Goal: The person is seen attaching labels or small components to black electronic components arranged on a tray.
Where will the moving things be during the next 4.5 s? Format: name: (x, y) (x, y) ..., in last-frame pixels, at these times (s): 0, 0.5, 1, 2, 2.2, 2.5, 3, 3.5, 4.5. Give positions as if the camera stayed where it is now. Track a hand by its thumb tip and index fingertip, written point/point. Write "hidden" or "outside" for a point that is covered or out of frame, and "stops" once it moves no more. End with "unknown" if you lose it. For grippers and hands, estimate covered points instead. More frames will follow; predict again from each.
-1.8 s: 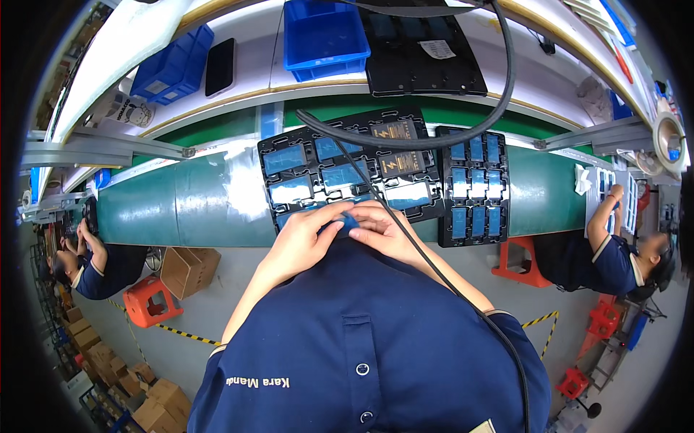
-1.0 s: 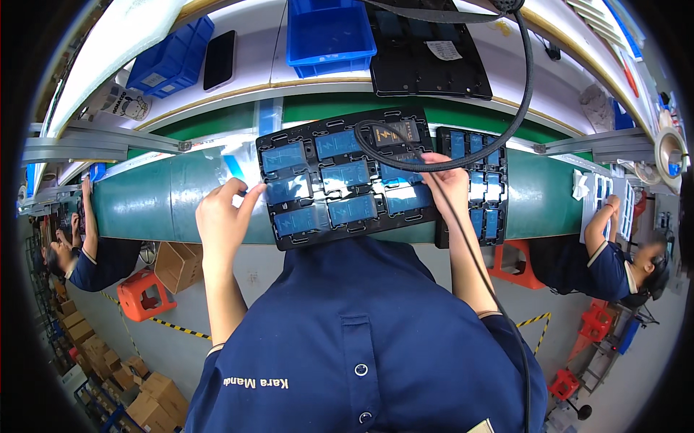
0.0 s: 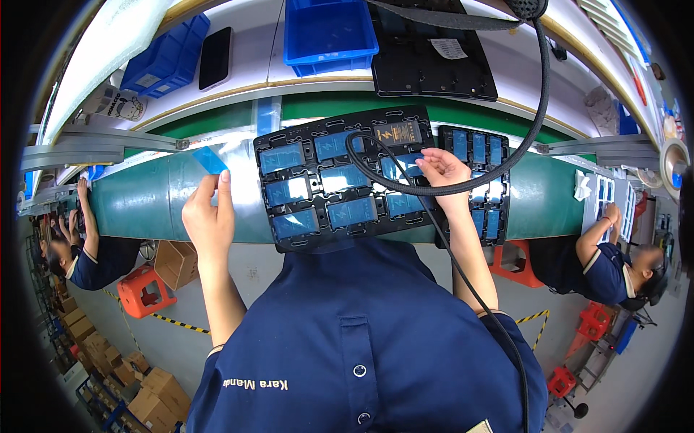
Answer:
clear backing strip for blue films: (209, 161) (212, 159) (215, 158) (217, 156) (218, 155) (218, 155) (318, 194) (349, 230) (333, 239)
blue protective film: (401, 166) (399, 166) (397, 189) (403, 166) stops
blue protective film: (209, 161) (212, 159) (215, 158) (217, 156) (218, 155) (218, 155) (319, 193) (357, 232) (343, 239)
left hand: (225, 175)/(222, 183) (229, 177)/(223, 180) (232, 175)/(226, 178) (235, 175)/(229, 175) (235, 174)/(229, 174) (235, 174)/(229, 175) (296, 225)/(311, 186) (339, 248)/(359, 211) (337, 229)/(324, 236)
right hand: (418, 163)/(422, 152) (417, 171)/(419, 161) (410, 196)/(410, 187) (419, 164)/(423, 152) (418, 163)/(422, 152) (418, 164)/(422, 153) (428, 164)/(435, 138) (365, 229)/(353, 198) (352, 222)/(351, 215)

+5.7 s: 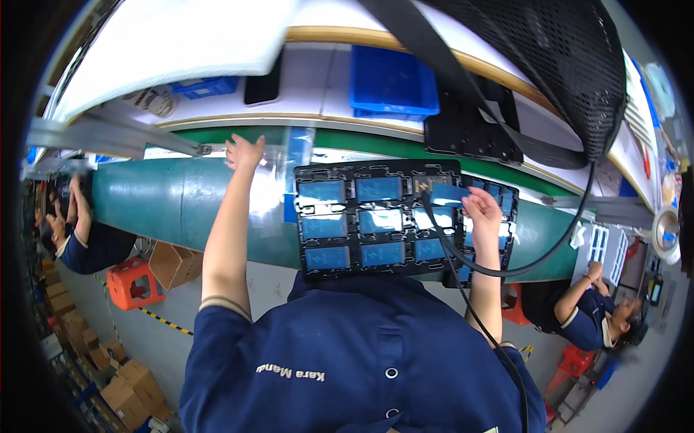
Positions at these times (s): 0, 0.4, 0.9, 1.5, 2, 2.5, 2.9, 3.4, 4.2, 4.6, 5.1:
black plastic tray of components: (381, 221) (381, 221) (381, 221) (381, 221) (381, 221) (380, 218) (386, 224) (464, 255) (490, 238) (485, 236) (491, 234)
blue protective film: (448, 194) (433, 184) (427, 186) (426, 187) (425, 186) (436, 187) (436, 187) (436, 187) (436, 187) (436, 187) hidden
left hand: (261, 136)/(235, 136) (410, 211)/(404, 174) (412, 216)/(403, 176) (411, 220)/(401, 182) (414, 226)/(409, 188) (308, 213)/(287, 197) (310, 211)/(291, 191) (318, 210)/(300, 187) (317, 210)/(301, 187) (282, 200)/(274, 195) (303, 223)/(284, 216)
right hand: (464, 202)/(469, 189) (449, 185)/(453, 175) (442, 187)/(447, 178) (441, 188)/(444, 179) (439, 183)/(445, 176) (446, 201)/(458, 189) (458, 223)/(467, 201) (498, 294)/(505, 276) (483, 279)/(490, 274) (470, 281)/(476, 282) (481, 283)/(488, 293)

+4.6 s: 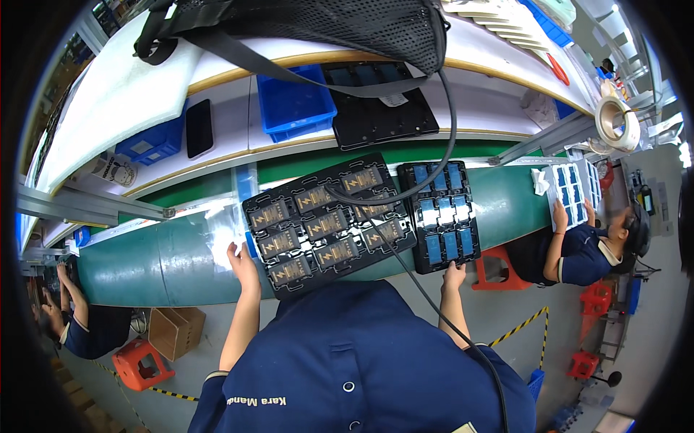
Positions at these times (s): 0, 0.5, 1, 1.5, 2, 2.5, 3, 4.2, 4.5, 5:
clear backing strip for blue films: (250, 245) (250, 245) (249, 242) (221, 249) (203, 285) (173, 275) (229, 259) (228, 256) (207, 263) (220, 267)
blue protective film: hidden hidden hidden hidden (259, 280) (289, 246) (296, 269) (292, 271) (281, 275) (281, 275)
left hand: (242, 243)/(235, 242) (268, 260)/(250, 259) (254, 242)/(254, 242) (235, 255)/(222, 233) (262, 286)/(255, 269) (207, 262)/(191, 254) (266, 266)/(260, 252) (274, 271)/(259, 251) (263, 278)/(255, 258) (264, 273)/(256, 269)
right hand: (448, 262)/(455, 262) (458, 259)/(470, 266) (440, 244)/(445, 241) (287, 270)/(276, 256) (269, 289)/(258, 272) (309, 243)/(305, 236) (308, 262)/(307, 249) (304, 265)/(302, 250) (288, 259)/(279, 231) (275, 266)/(269, 257)

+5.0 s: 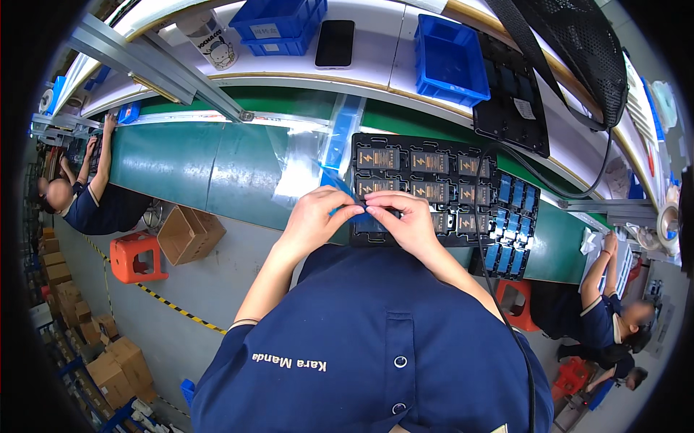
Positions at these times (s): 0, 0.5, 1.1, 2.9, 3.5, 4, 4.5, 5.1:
clear backing strip for blue films: (338, 186) (300, 169) (335, 149) (350, 177) (294, 149) (296, 145) (303, 146) (354, 191)
blue protective film: (351, 198) (378, 188) (378, 193) hidden (376, 191) stops
blue protective film: hidden hidden hidden (358, 186) (380, 161) stops
blue protective film: hidden hidden hidden hidden (294, 150) (296, 146) (303, 147) (358, 190)
left hand: (359, 213)/(351, 205) (321, 178)/(313, 181) (352, 181)/(348, 180) (353, 196)/(352, 190) (297, 160)/(285, 175) (299, 158)/(293, 165) (304, 162)/(298, 164) (345, 201)/(359, 170)
right hand: (372, 211)/(370, 199) (396, 186)/(398, 179) (394, 191)/(398, 180) (368, 198)/(367, 190) (397, 160)/(401, 151) (395, 163)/(402, 149) (394, 163)/(400, 152) (369, 182)/(368, 163)

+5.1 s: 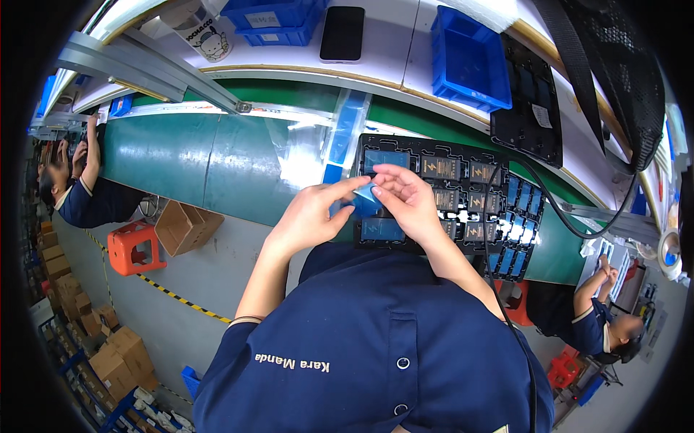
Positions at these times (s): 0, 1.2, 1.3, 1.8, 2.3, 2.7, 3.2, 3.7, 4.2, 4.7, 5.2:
clear backing strip for blue films: (361, 197) (304, 108) (306, 105) hidden hidden hidden hidden hidden hidden hidden hidden
blue protective film: (365, 197) (412, 183) (425, 174) (439, 168) (434, 167) (436, 168) stops
clear backing strip for blue films: (327, 194) (327, 194) (327, 194) (327, 194) (327, 194) (327, 194) (327, 194) (329, 187) (331, 185) (338, 185) (353, 193)
blue protective film: hidden hidden hidden hidden hidden hidden hidden hidden hidden (354, 199) (388, 204)
left hand: (351, 209)/(367, 176) (295, 101)/(292, 106) (297, 94)/(284, 94) (422, 196)/(412, 154) (422, 194)/(412, 156) (423, 196)/(421, 165) (328, 178)/(314, 172) (338, 207)/(315, 194) (328, 196)/(318, 188) (359, 208)/(351, 183) (399, 223)/(390, 218)
right hand: (377, 189)/(376, 167) (434, 188)/(432, 181) (443, 181)/(443, 172) (455, 169)/(458, 160) (449, 168)/(452, 160) (448, 169)/(452, 160) (445, 179)/(459, 161) (445, 178)/(456, 163) (444, 179)/(455, 164) (372, 217)/(371, 190) (421, 227)/(419, 218)

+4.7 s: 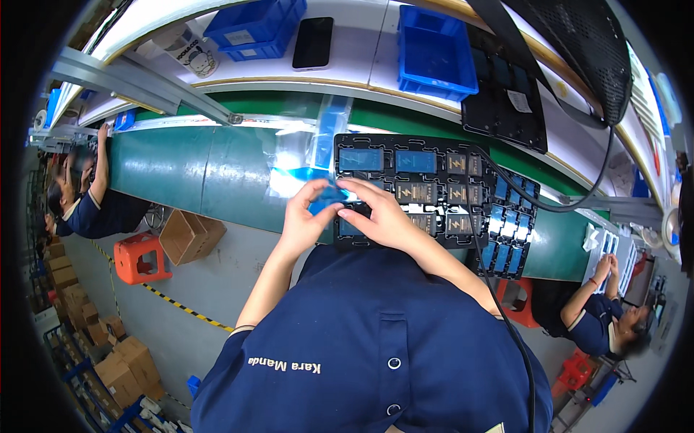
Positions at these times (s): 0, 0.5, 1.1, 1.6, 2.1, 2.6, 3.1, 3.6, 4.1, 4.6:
clear backing strip for blue films: (314, 184) (328, 191) (322, 166) (334, 146) (336, 144) (338, 146) (344, 152) (356, 187) (356, 184) (297, 168)
blue protective film: (331, 197) (363, 199) (412, 193) (411, 192) (409, 191) (411, 193) (409, 192) (412, 192) stops
blue protective film: hidden hidden hidden hidden hidden hidden hidden (393, 211) (392, 213) (418, 218)
left hand: (336, 205)/(328, 182) (372, 217)/(365, 213) (377, 173)/(344, 138) (380, 181)/(355, 140) (381, 183)/(357, 140) (389, 188)/(359, 140) (380, 188)/(367, 171) (385, 217)/(395, 195) (391, 224)/(378, 214) (372, 199)/(333, 160)
right hand: (346, 212)/(343, 186) (396, 221)/(394, 212) (428, 194)/(432, 182) (428, 192)/(430, 183) (427, 192)/(430, 183) (426, 193)/(430, 184) (416, 197)/(425, 171) (392, 217)/(396, 198) (407, 221)/(406, 212) (436, 221)/(440, 202)

